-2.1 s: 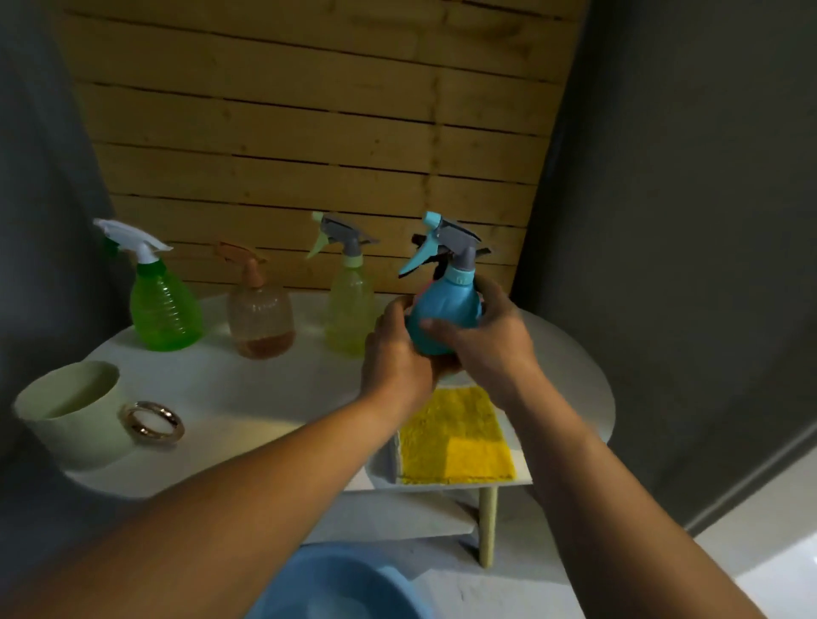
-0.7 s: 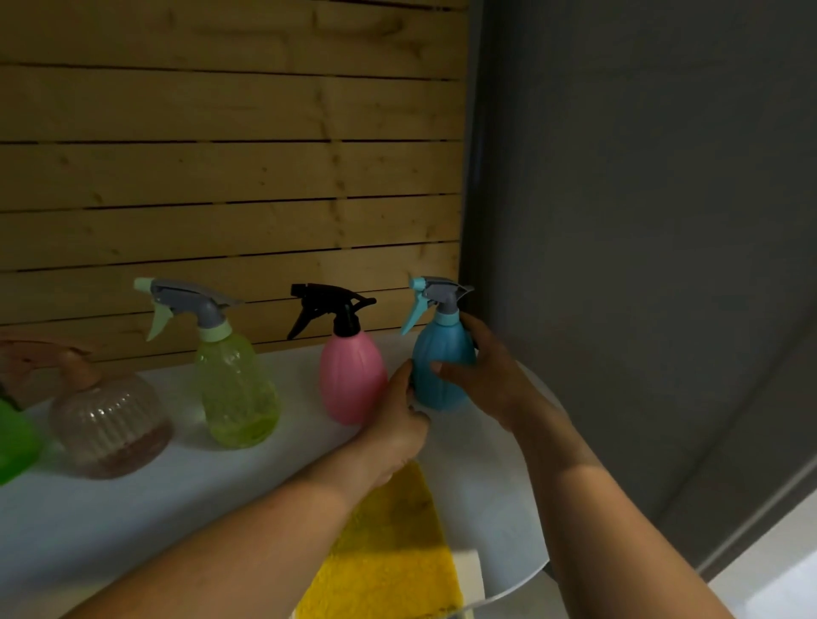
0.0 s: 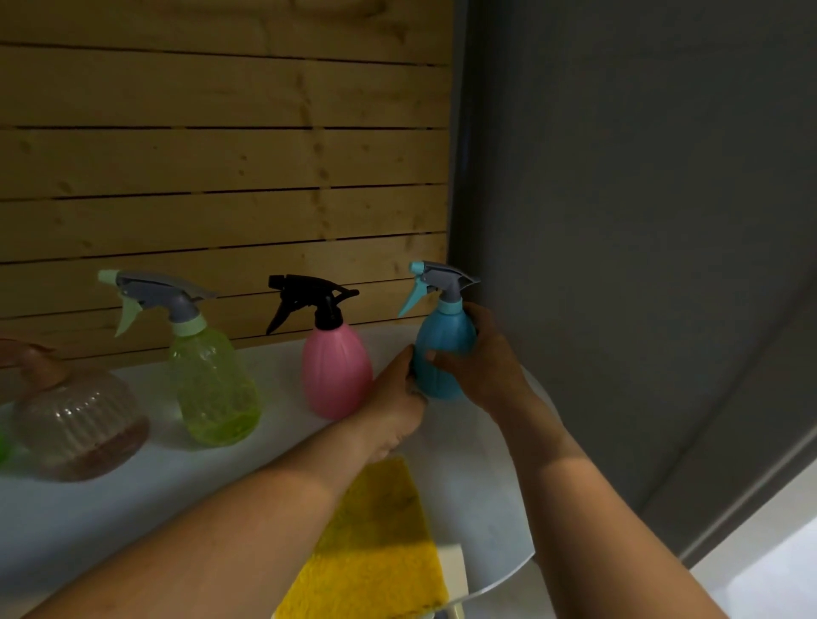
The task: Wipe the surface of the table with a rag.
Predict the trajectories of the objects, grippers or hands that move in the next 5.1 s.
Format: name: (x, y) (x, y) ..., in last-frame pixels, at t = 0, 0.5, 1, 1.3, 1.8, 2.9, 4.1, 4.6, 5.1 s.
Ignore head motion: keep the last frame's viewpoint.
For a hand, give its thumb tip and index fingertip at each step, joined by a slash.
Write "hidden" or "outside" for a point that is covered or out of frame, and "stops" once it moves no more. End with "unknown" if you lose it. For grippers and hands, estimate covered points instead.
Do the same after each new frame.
yellow rag with white trim: (370, 546) (359, 543) (377, 494) (437, 461) (470, 456) (130, 560) (184, 578) (171, 574) (112, 548)
left hand: (416, 399)/(429, 350) (237, 472)/(278, 423) (134, 550)/(176, 475) (118, 536)/(185, 464) (140, 512)/(199, 441) outside outside outside outside
right hand: (427, 354)/(458, 307) (353, 472)/(369, 470) (306, 505)/(355, 441) (398, 460)/(417, 411) (418, 471)/(447, 416) outside/(71, 511) outside/(128, 555) outside/(107, 521) outside/(45, 502)

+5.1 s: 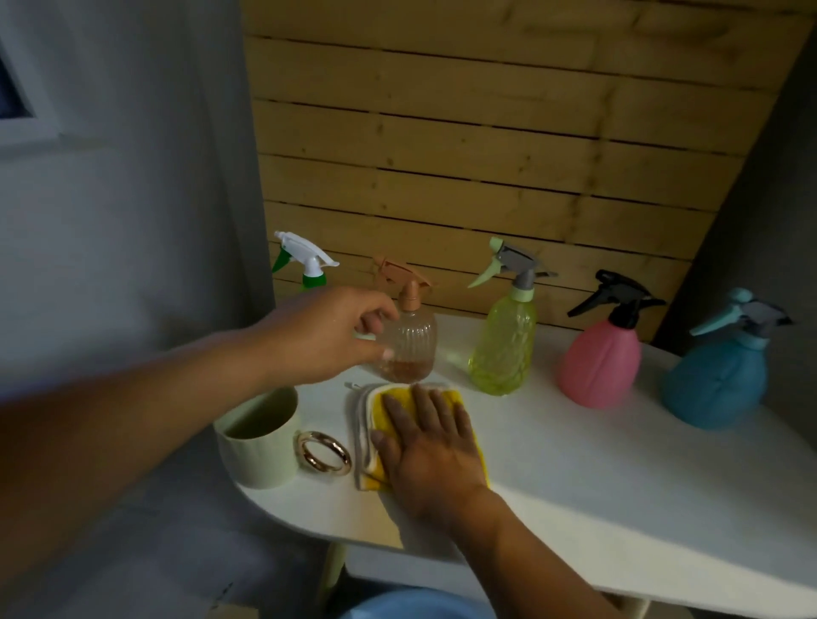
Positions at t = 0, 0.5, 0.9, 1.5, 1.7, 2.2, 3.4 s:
yellow rag with white trim: (417, 438) (468, 464) (413, 393) (423, 461) (423, 460) (447, 462) (516, 440)
ribbed peach spray bottle: (407, 336) (405, 336) (413, 298) (409, 330) (412, 338) stops
translucent yellow-green spray bottle: (504, 337) (504, 337) (504, 337) (504, 337) (504, 337) (504, 337) (505, 310)
left hand: (394, 352)/(402, 312) (412, 297)/(429, 277) (422, 241)/(428, 239) (416, 281)/(423, 273) (421, 293)/(431, 286) (426, 293)/(432, 273) (530, 260)/(532, 252)
right hand: (378, 430)/(390, 388) (429, 451)/(428, 440) (382, 381)/(376, 365) (380, 467)/(390, 444) (381, 463)/(390, 441) (412, 459)/(422, 431) (488, 438)/(484, 422)

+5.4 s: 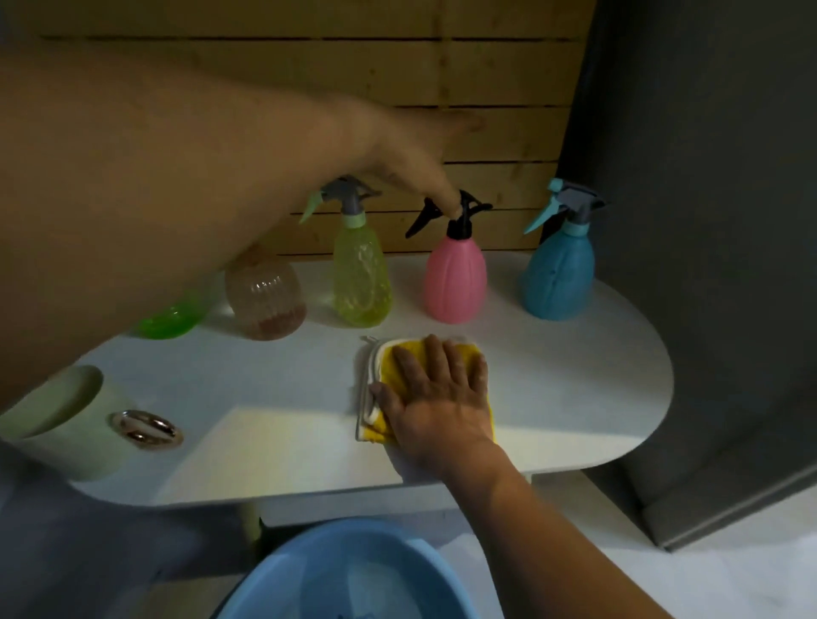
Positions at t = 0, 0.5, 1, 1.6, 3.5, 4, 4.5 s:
yellow rag with white trim: (425, 391) (465, 380) (454, 322) (495, 394) (567, 364) (573, 375) (564, 385)
pink spray bottle with black trigger: (454, 269) (455, 269) (459, 236) (460, 275) stops
right hand: (379, 382)/(401, 342) (433, 365)/(442, 332) (438, 318)/(440, 298) (472, 402)/(457, 350) (559, 361)/(545, 324) (568, 374)/(543, 332) (569, 393)/(537, 349)

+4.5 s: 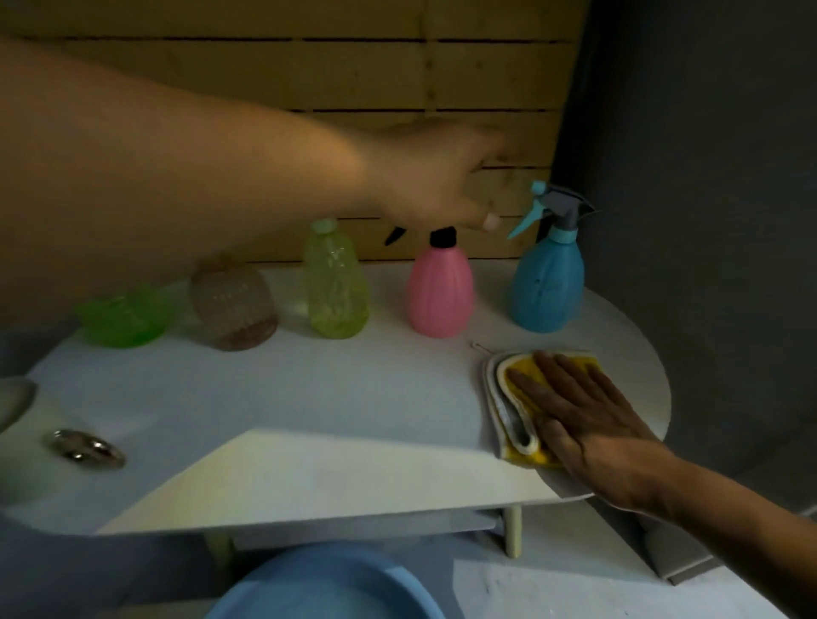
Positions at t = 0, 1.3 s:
yellow rag with white trim: (543, 407) (285, 441)
left hand: (496, 216)/(505, 147) (134, 482)/(161, 396)
right hand: (547, 417)/(515, 366) (199, 438)/(245, 376)

